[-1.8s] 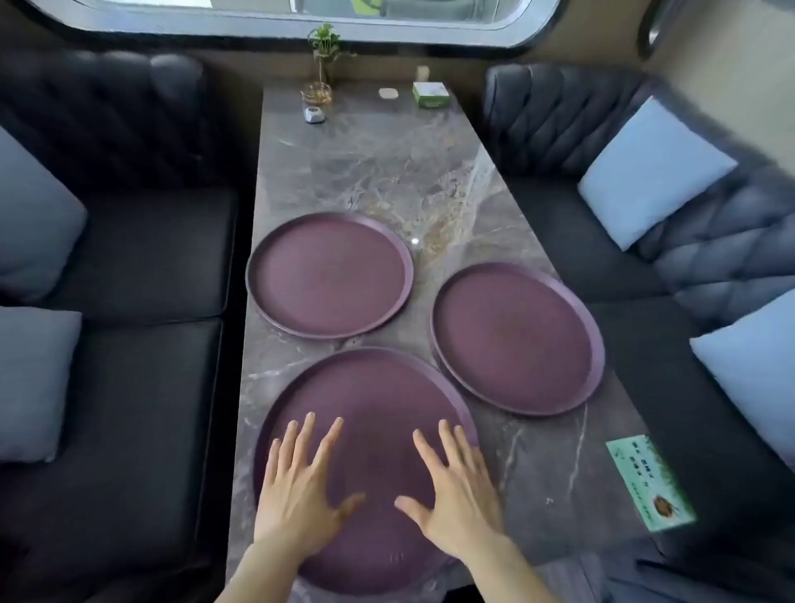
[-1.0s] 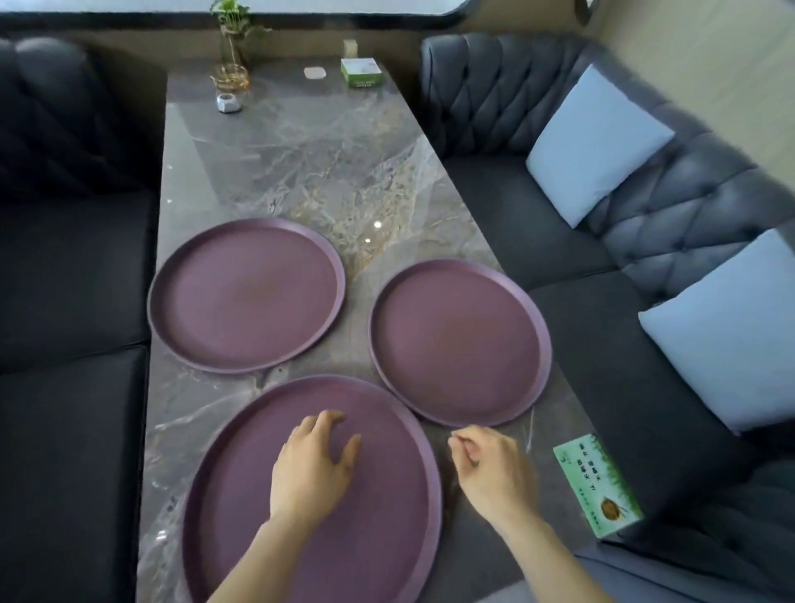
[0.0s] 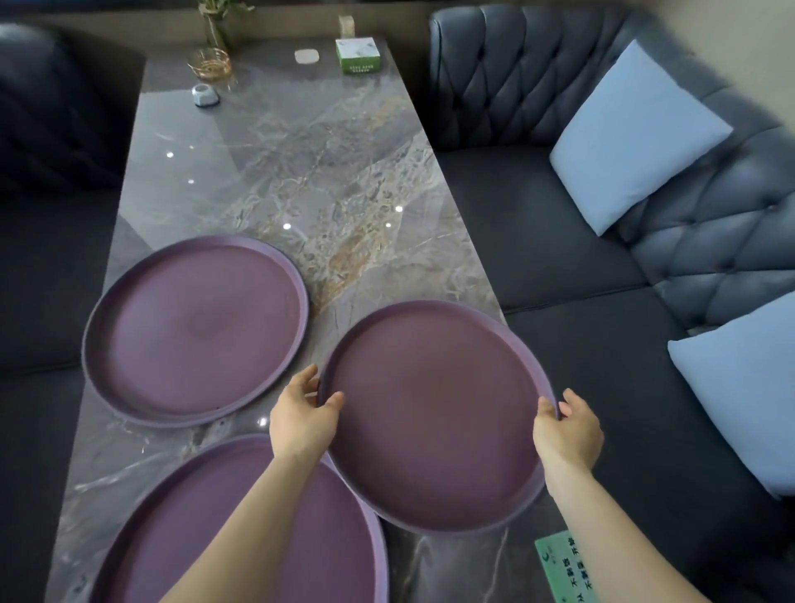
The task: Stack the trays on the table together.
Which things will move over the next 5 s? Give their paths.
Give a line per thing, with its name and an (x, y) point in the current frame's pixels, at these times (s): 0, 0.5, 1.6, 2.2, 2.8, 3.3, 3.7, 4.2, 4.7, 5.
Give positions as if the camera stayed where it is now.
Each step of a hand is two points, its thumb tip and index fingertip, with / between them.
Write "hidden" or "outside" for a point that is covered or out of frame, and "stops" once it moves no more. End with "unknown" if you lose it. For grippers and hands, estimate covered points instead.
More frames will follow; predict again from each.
round purple tray: (437, 415) (331, 516) (320, 546) (330, 546) (355, 560) (355, 560) (355, 560) (355, 560) hidden hidden
round purple tray: (195, 331) (195, 331) (195, 331) (195, 331) (195, 331) (206, 342) (193, 414) (208, 560) outside outside
left hand: (338, 394)/(314, 366) (151, 537)/(149, 503) outside/(67, 586) (91, 569)/(67, 543) (122, 393)/(79, 391) (106, 438)/(88, 403) (65, 541)/(32, 493) outside outside outside
right hand: (546, 402)/(566, 391) (446, 516)/(445, 502) (383, 587)/(376, 566) (348, 527)/(370, 488) (292, 333)/(320, 310) (301, 336)/(295, 328) (302, 387)/(316, 389) (343, 538)/(353, 530) outside/(385, 590) outside

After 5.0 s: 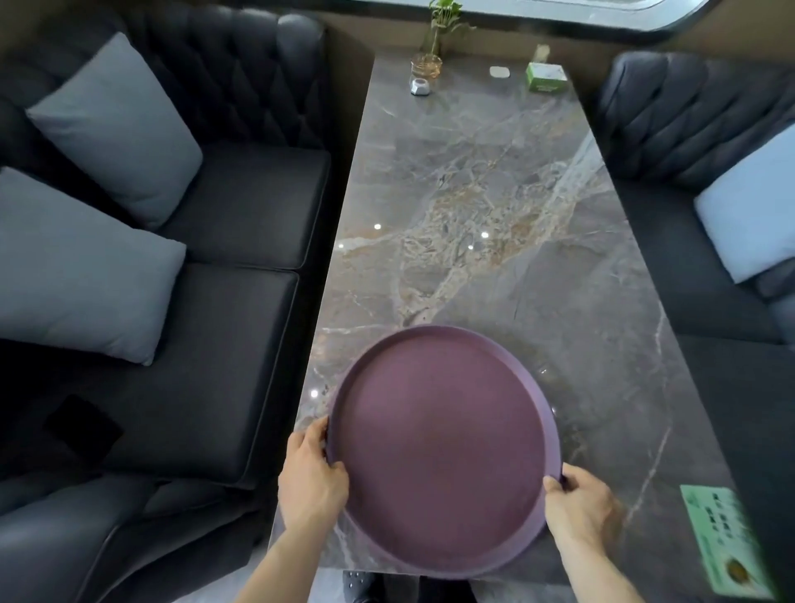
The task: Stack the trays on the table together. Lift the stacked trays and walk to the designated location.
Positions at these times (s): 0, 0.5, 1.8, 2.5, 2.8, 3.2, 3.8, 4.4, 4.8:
round purple tray: (443, 450) (439, 451) (456, 309) (575, 128) outside outside hidden hidden hidden
left hand: (333, 470)/(333, 418) (328, 472)/(329, 417) (362, 254)/(317, 215) outside (713, 40)/outside outside unknown
right hand: (548, 481)/(547, 476) (549, 482)/(546, 482) (565, 288)/(629, 265) outside outside unknown

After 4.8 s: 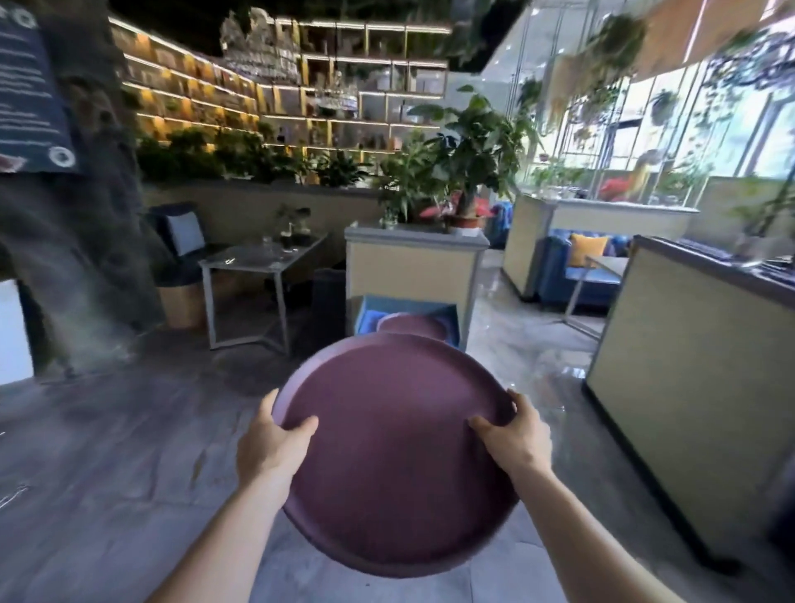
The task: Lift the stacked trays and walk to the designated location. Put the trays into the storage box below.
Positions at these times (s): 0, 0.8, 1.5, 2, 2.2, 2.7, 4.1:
round purple tray: (395, 453) (420, 356) (415, 306) (425, 310) (421, 318) (412, 326) (413, 326)
left hand: (316, 413)/(276, 388) (375, 331)/(352, 320) (386, 290)/(370, 282) (399, 306)/(384, 302) (398, 314)/(383, 309) (391, 321)/(377, 317) (392, 323)/(380, 309)
right hand: (470, 416)/(503, 395) (463, 338)/(488, 331) (446, 295)/(463, 292) (449, 301)/(460, 300) (448, 312)/(456, 310) (443, 324)/(448, 321) (448, 328)/(446, 322)

